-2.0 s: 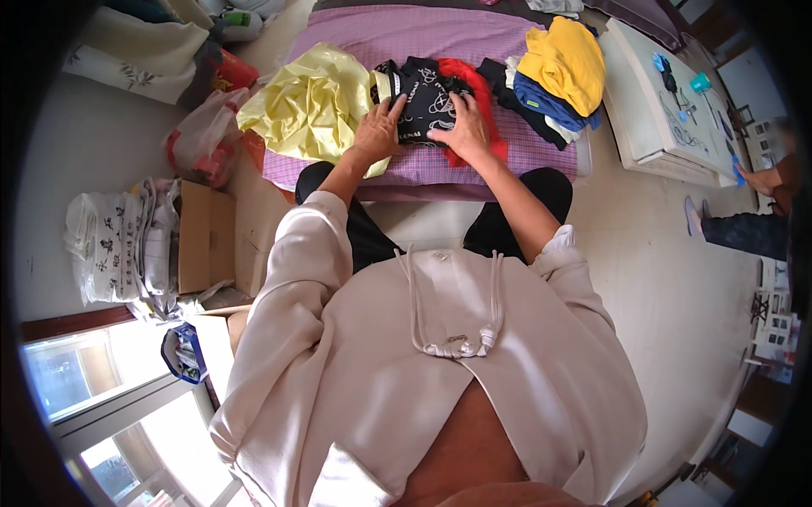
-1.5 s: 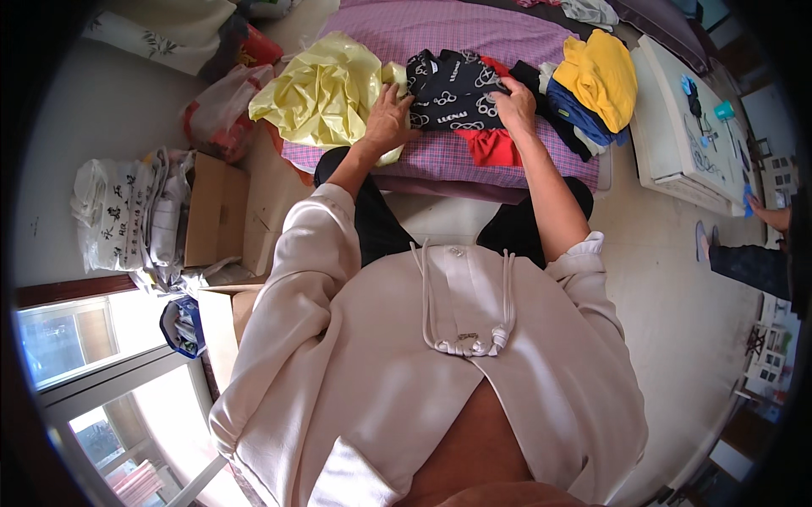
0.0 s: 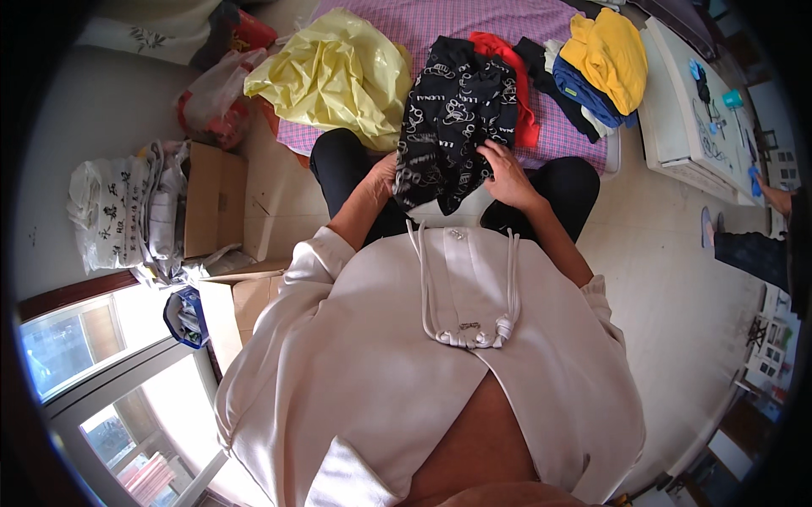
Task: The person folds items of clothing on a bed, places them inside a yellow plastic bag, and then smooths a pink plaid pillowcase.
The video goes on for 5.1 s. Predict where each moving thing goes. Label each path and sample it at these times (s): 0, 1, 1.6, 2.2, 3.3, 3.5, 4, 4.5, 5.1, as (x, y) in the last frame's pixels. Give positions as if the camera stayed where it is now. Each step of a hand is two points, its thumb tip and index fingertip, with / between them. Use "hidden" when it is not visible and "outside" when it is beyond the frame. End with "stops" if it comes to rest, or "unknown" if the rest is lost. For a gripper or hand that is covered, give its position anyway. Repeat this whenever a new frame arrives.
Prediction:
black pants with white bear print: (454, 120) (395, 106) (379, 100) (366, 116) (380, 106) (383, 110) (361, 121) (370, 123) (374, 106)
left hand: (427, 147)/(440, 149) (330, 109)/(338, 103) (303, 57)/(324, 50) (283, 115)/(280, 108) (327, 100)/(316, 88) (312, 116)/(296, 98) (319, 81)/(324, 78) (347, 88)/(357, 73) (339, 115)/(328, 107)
right hand: (488, 176)/(480, 148) (455, 88)/(466, 65) (422, 79)/(441, 36) (417, 141)/(407, 113) (383, 158)/(356, 152) (384, 183)/(361, 178) (349, 107)/(356, 99) (367, 90)/(358, 69) (393, 67)/(395, 59)

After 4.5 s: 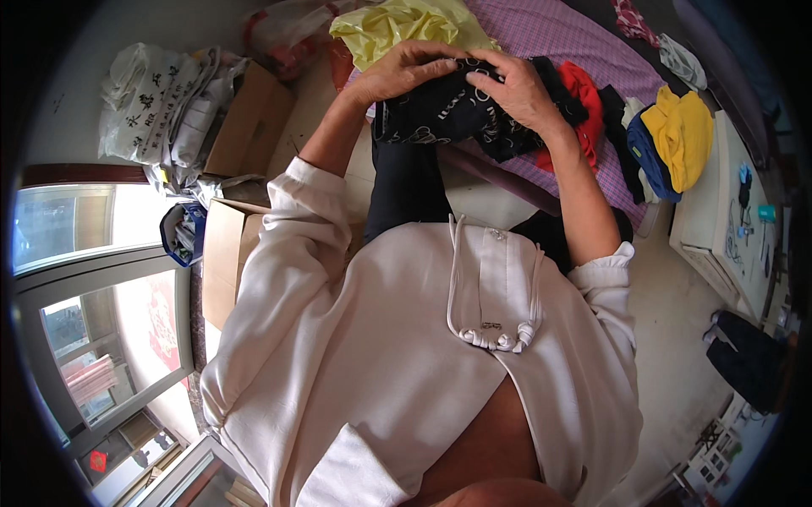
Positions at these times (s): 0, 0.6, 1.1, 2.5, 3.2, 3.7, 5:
black pants with white bear print: (459, 108) (469, 93) (484, 92) (438, 68) (427, 69) (430, 75) (401, 81)
left hand: (451, 66)/(463, 56) (433, 88)/(424, 76) (422, 68)/(415, 56) outside outside outside outside
right hand: (470, 76)/(467, 53) (503, 66)/(504, 59) (539, 85)/(548, 72) (554, 159)/(554, 137) (464, 158)/(456, 139) (526, 158)/(531, 151) (474, 141)/(502, 104)

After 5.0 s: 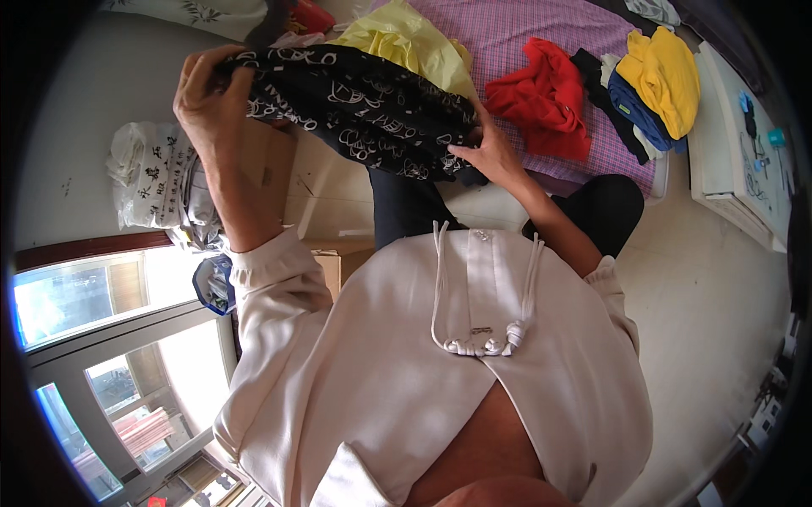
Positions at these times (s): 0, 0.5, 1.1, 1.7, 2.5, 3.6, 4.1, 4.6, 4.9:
black pants with white bear print: (359, 109) (424, 77) outside (467, 110) (448, 78) (463, 81) stops
left hand: (240, 66)/(240, 48) (272, 43)/(280, 26) outside (432, 157)/(430, 149) (525, 156)/(540, 121) (496, 147)/(503, 124) (500, 155)/(513, 140) (513, 141)/(525, 125) (516, 130)/(523, 108)
right hand: (455, 145)/(473, 100) (551, 111)/(562, 100) (718, 71)/(729, 55) (611, 186)/(607, 169) (544, 133)/(547, 114) (546, 13)/(551, 5) (528, 51)/(537, 39) (511, 157)/(503, 89) (505, 150)/(538, 87)

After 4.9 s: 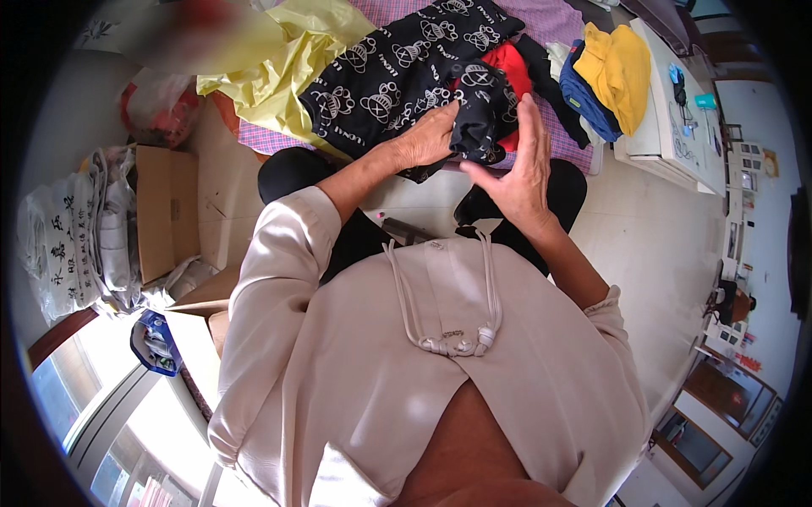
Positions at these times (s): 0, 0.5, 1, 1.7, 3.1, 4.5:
black pants with white bear print: (409, 82) (403, 81) (400, 81) (431, 67) (396, 66) (439, 50)
left hand: (477, 135)/(480, 107) (474, 119)/(476, 105) (474, 145)/(482, 140) (393, 127)/(387, 122) (328, 131)/(330, 131) (448, 78)/(441, 47)
right hand: (473, 162)/(526, 101) (498, 141)/(537, 98) (500, 123)/(503, 95) (564, 11)/(571, 2) (412, 62)/(415, 45) (454, 85)/(468, 74)

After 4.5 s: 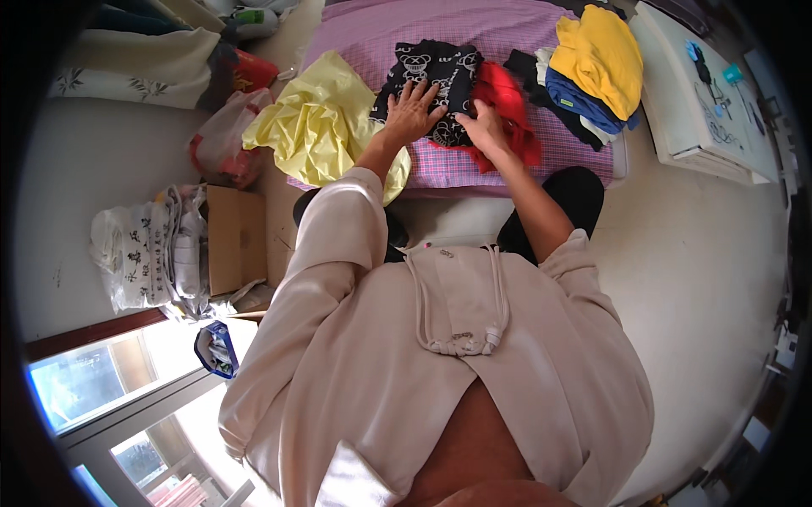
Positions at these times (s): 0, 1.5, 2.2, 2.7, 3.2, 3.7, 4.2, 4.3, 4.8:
black pants with white bear print: (434, 86) (432, 103) (421, 125) (453, 115) (464, 114) (457, 117) (448, 122) (447, 121) (467, 115)
left hand: (446, 110)/(436, 83) (395, 122)/(412, 117) (358, 114)/(393, 107) (421, 107)/(398, 89) (440, 117)/(433, 94) (413, 120)/(402, 102) (443, 135)/(413, 106) (434, 131)/(401, 110) (458, 128)/(437, 100)
right hand: (454, 114)/(469, 102) (447, 104)/(446, 97) (482, 99)/(468, 88) (503, 104)/(522, 82) (432, 122)/(439, 93) (501, 95)/(505, 77) (462, 107)/(474, 78) (468, 103)/(482, 77) (480, 72)/(490, 56)

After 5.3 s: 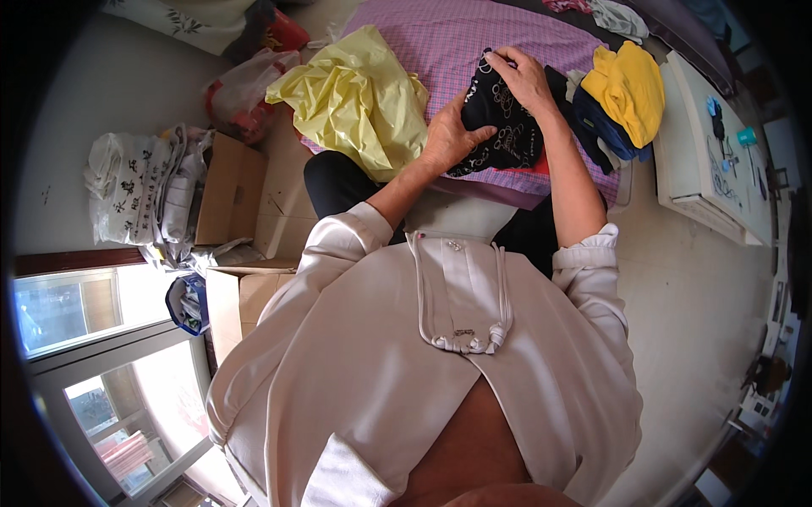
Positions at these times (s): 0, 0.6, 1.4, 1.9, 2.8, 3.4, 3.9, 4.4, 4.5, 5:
black pants with white bear print: (500, 117) (470, 108) (470, 111) (478, 105) (441, 88) (416, 94) (440, 82) (490, 114) (489, 113) (493, 100)
red garment: (539, 165) (539, 165) (539, 165) (539, 165) (526, 114) (511, 116) (532, 155) stops
left hand: (492, 131)/(470, 88) (457, 108)/(454, 97) (449, 101)/(437, 78) (463, 130)/(480, 104) (426, 95)/(432, 90) (412, 100)/(414, 99) (402, 86)/(419, 87) (474, 102)/(473, 90) (473, 99)/(470, 88) (462, 88)/(470, 71)
right hand: (489, 56)/(494, 57) (475, 53)/(486, 38) (499, 107)/(515, 87) (527, 106)/(534, 98) (492, 130)/(499, 119) (462, 98)/(463, 90) (528, 78)/(491, 85) (529, 110)/(524, 91) (520, 116)/(522, 89) (524, 106)/(528, 82)

